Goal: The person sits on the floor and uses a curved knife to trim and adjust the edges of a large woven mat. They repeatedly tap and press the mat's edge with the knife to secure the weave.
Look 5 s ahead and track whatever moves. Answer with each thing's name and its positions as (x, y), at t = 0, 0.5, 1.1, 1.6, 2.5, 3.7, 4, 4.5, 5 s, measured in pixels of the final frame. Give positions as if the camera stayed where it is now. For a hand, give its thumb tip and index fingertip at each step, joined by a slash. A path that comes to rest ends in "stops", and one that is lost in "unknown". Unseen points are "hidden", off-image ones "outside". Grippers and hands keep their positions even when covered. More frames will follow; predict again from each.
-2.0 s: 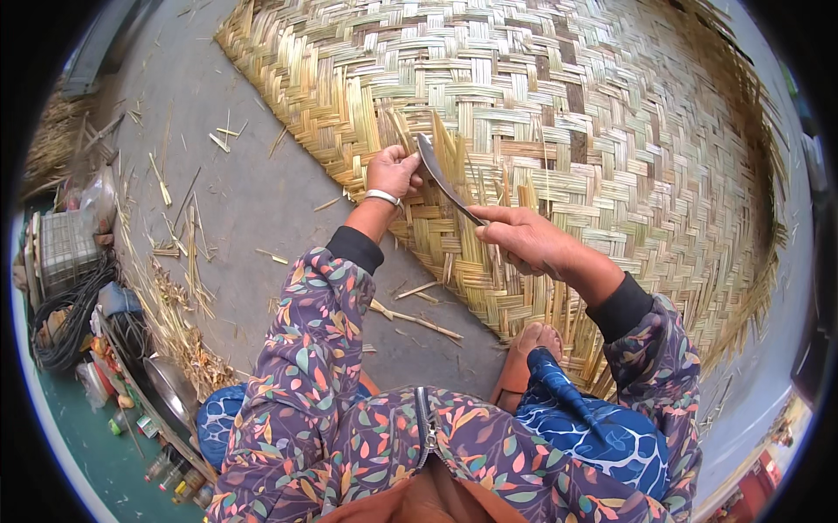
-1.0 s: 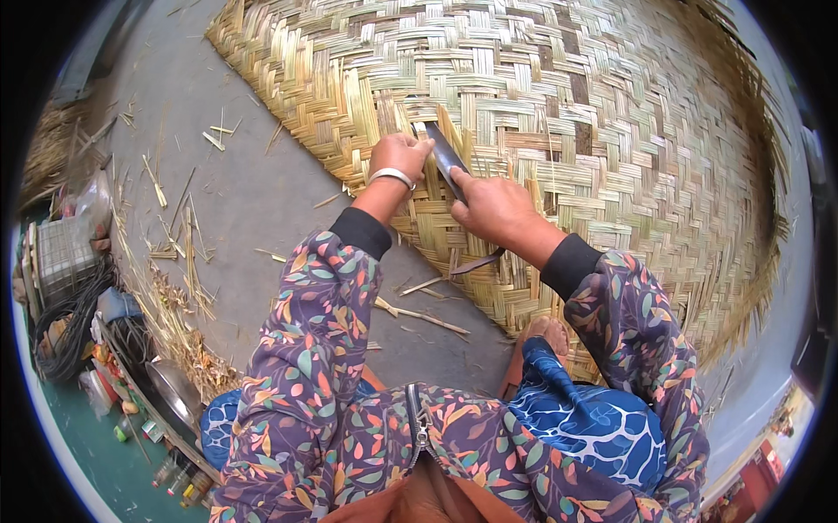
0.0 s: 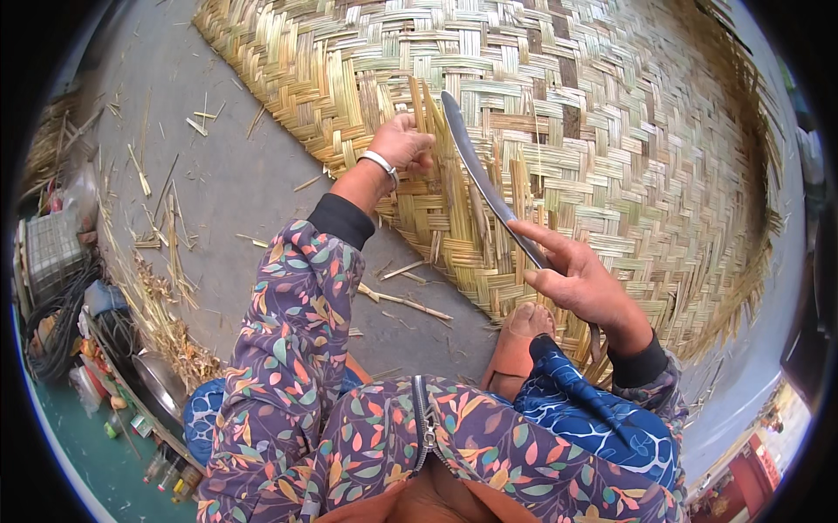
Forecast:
curved metal knife: (503, 212) (467, 197) (461, 181) (453, 169) (528, 216) (524, 231) (497, 254) (506, 253) (499, 227)
left hand: (433, 138)/(433, 132) (422, 135)/(414, 148) (430, 123)/(425, 135) (432, 127)/(425, 141) (439, 149)/(424, 145) (465, 163)/(455, 159) (458, 165)/(449, 168) (456, 178)/(450, 180) (446, 179)/(443, 179)
right hand: (530, 277)/(512, 227) (491, 233)/(473, 204) (466, 211)/(467, 182) (461, 209)/(457, 172) (553, 290)/(542, 235) (543, 294)/(529, 242) (530, 310)/(507, 265) (541, 308)/(515, 260) (521, 269)/(508, 239)

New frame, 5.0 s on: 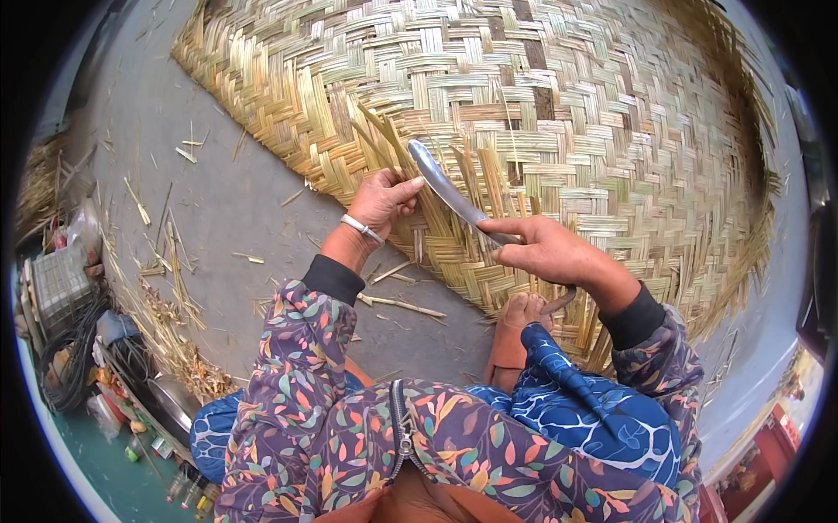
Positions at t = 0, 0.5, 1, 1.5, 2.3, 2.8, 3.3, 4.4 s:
curved metal knife: (474, 218) (476, 218) (475, 221) (476, 217) (453, 191) (449, 189) (450, 191) (448, 180)
left hand: (420, 177)/(417, 178) (423, 157)/(416, 177) (417, 156)/(414, 173) (415, 160)/(420, 164) (419, 148)/(418, 164) (409, 152)/(410, 172) (413, 149)/(416, 167) (430, 173)/(429, 185)
right hand: (499, 257)/(486, 229) (495, 256)/(490, 227) (493, 260)/(487, 226) (499, 259)/(492, 227) (461, 225)/(455, 188) (456, 227)/(453, 191) (457, 231)/(458, 197) (453, 222)/(448, 180)

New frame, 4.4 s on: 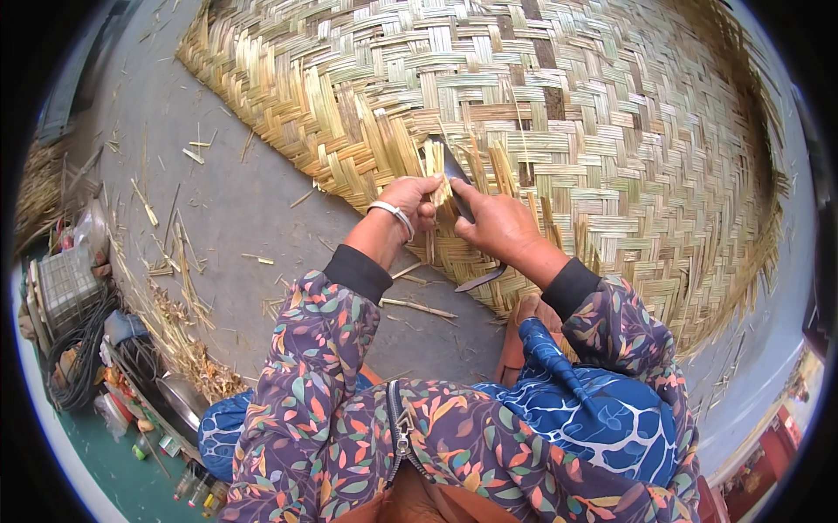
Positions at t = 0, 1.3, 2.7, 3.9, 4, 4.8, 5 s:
curved metal knife: (457, 180) (529, 214) (496, 252) (491, 232) (492, 234) (498, 234) (490, 233)
left hand: (438, 173)/(437, 185) (442, 169)/(424, 176) (450, 203)/(449, 215) (443, 179)/(443, 191) stops
right hand: (462, 223)/(457, 180) (560, 285)/(545, 229) (520, 295)/(504, 262) (505, 275)/(500, 243) (507, 278)/(502, 246) (516, 275)/(508, 243) (503, 278)/(499, 242)

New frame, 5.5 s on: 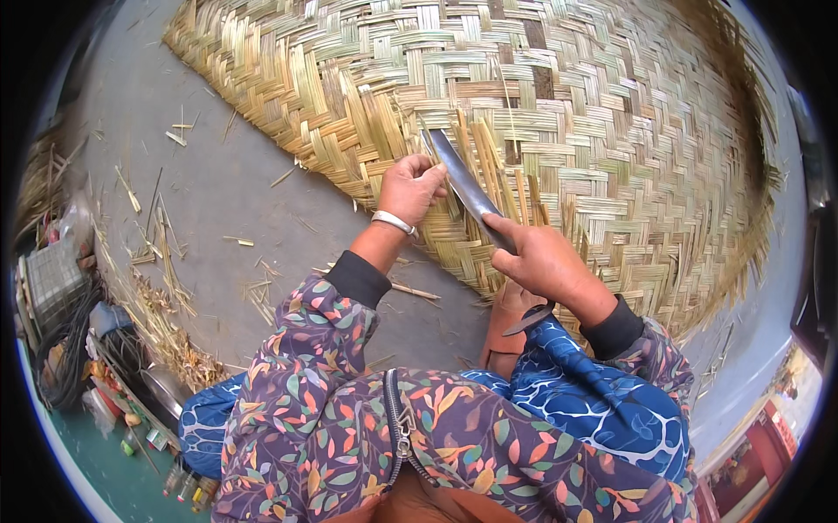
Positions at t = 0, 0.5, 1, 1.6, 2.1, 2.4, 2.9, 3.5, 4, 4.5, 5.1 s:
curved metal knife: (482, 211) (465, 186) (462, 182) (460, 180) (461, 182) (463, 182) (535, 225) (518, 243) (462, 295) stops
left hand: (444, 164)/(441, 168) (446, 159)/(450, 172) (444, 165)/(448, 180) (441, 154)/(441, 170) (454, 177)/(426, 186) (452, 184)/(426, 188) (444, 180)/(424, 182) (454, 172)/(444, 166) (464, 183)/(465, 173) (464, 191)/(466, 185) (470, 197)/(473, 192)
right hand: (500, 254)/(491, 213) (471, 230)/(466, 189) (471, 234)/(466, 190) (471, 232)/(465, 189) (472, 232)/(466, 190) (475, 233)/(466, 188) (569, 288)/(555, 227) (553, 299)/(534, 257) (528, 353)/(500, 307) (525, 351)/(497, 306) (524, 346)/(496, 301)

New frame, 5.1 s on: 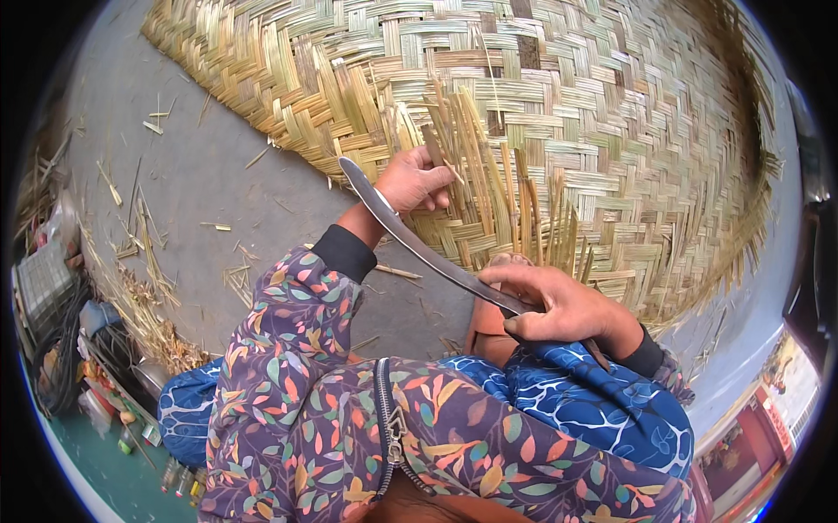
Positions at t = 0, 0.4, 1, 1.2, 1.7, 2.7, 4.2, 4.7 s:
curved metal knife: (448, 271) (454, 267) (488, 231) (497, 225) (474, 200) (458, 178) stops
left hand: (454, 171)/(457, 166) (444, 176)/(443, 173) (435, 159)/(434, 165) (434, 162)/(432, 167) (430, 147)/(429, 159) (445, 180)/(443, 195) (425, 139)/(424, 160) (441, 167)/(408, 174)
right hand: (512, 329)/(482, 281) (518, 325)/(487, 279) (522, 283)/(502, 248) (528, 273)/(515, 242) (488, 241)/(482, 199) (472, 228)/(464, 183) stops

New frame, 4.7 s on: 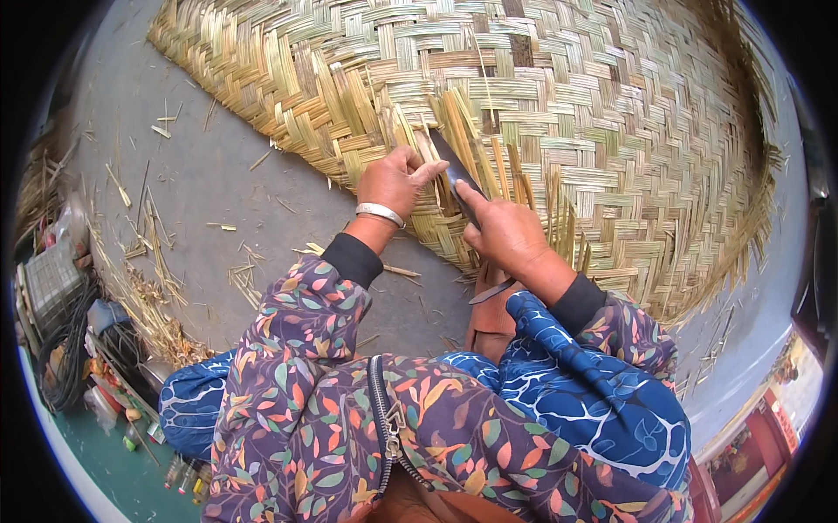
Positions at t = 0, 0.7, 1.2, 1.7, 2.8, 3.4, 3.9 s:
curved metal knife: (460, 179) (511, 205) (526, 198) (490, 227) (485, 232) (485, 212) (475, 192)
left hand: (445, 169)/(413, 176) (440, 170)/(412, 172) (437, 155)/(424, 130) (441, 155)/(429, 153) (438, 148)/(433, 162) (431, 146)/(430, 164) (441, 144)/(436, 163)
right hand: (476, 229)/(465, 185) (548, 259)/(523, 214) (560, 267)/(534, 209) (537, 296)/(504, 241) (526, 291)/(498, 246) (501, 261)/(494, 220) (487, 239)/(478, 197)

